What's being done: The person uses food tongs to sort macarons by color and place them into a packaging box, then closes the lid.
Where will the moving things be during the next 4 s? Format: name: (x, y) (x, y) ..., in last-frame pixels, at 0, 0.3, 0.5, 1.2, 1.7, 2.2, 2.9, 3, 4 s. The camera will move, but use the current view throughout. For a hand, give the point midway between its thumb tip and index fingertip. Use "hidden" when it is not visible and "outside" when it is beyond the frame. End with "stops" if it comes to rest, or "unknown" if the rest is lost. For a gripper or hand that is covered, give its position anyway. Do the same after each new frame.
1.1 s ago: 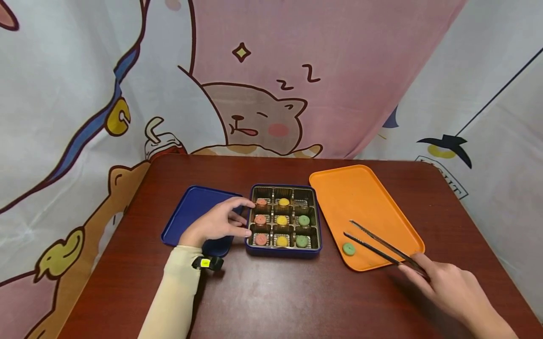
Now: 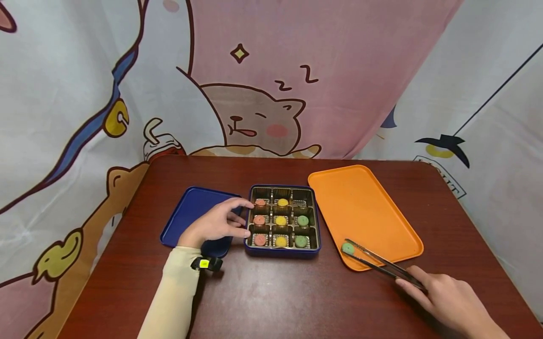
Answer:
metal food tongs: (389, 268) (389, 268) (389, 268) (389, 267) (389, 264) (381, 250) (359, 226) (353, 223) (339, 215)
green macaron: (348, 248) (348, 246) (348, 245) (349, 245) (348, 238) (343, 226) (322, 204) (317, 200) (299, 204)
right hand: (411, 286) (411, 286) (410, 284) (411, 285) (408, 280) (405, 268) (378, 241) (373, 237) (357, 229)

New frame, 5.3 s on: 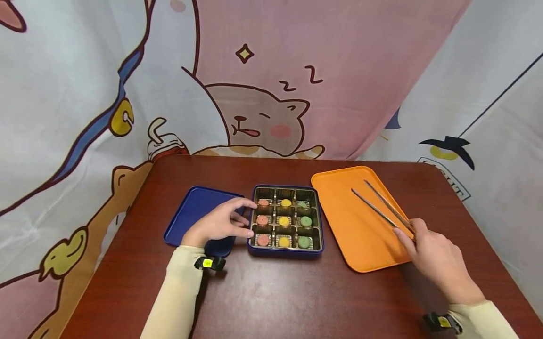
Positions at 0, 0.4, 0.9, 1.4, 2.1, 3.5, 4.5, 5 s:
metal food tongs: (392, 217) (428, 219) (447, 229) (447, 235) (447, 239) (451, 248) stops
left hand: (262, 220) (261, 220) (262, 220) (261, 220) (262, 220) (237, 215) (191, 215) (187, 212)
right hand: (411, 229) (446, 233) (466, 241) (466, 248) (462, 255) (345, 217) (257, 226) (262, 225)

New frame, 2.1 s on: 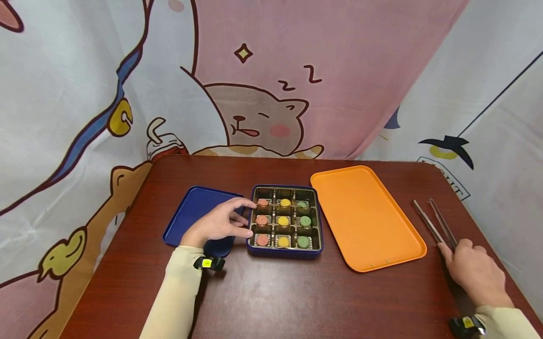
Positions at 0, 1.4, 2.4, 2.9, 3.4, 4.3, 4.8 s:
blue square box lid: (203, 219) (203, 219) (203, 219) (204, 221) (202, 220) (200, 217) (224, 216)
left hand: (261, 220) (236, 215) (190, 215) (187, 212) (183, 210) (181, 207) (198, 205)
right hand: (461, 254) (344, 216) (256, 226) (261, 225) (262, 225) (260, 221) (262, 216)

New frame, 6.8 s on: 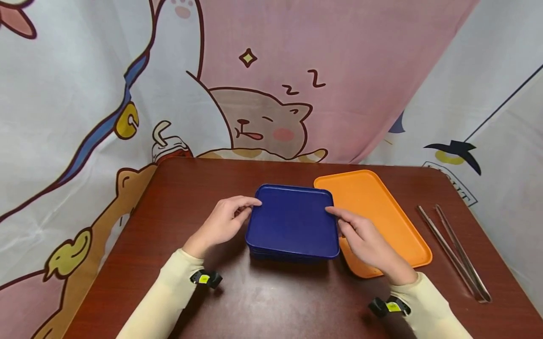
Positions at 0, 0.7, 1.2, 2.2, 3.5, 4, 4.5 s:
blue square box lid: (294, 220) (299, 199) (294, 201) (289, 217) stops
left hand: (262, 208) (260, 200) (261, 193) (264, 207) (263, 212) (264, 207) (279, 197)
right hand: (337, 215) (339, 212) (337, 194) (328, 204) (326, 210) (326, 208) (311, 203)

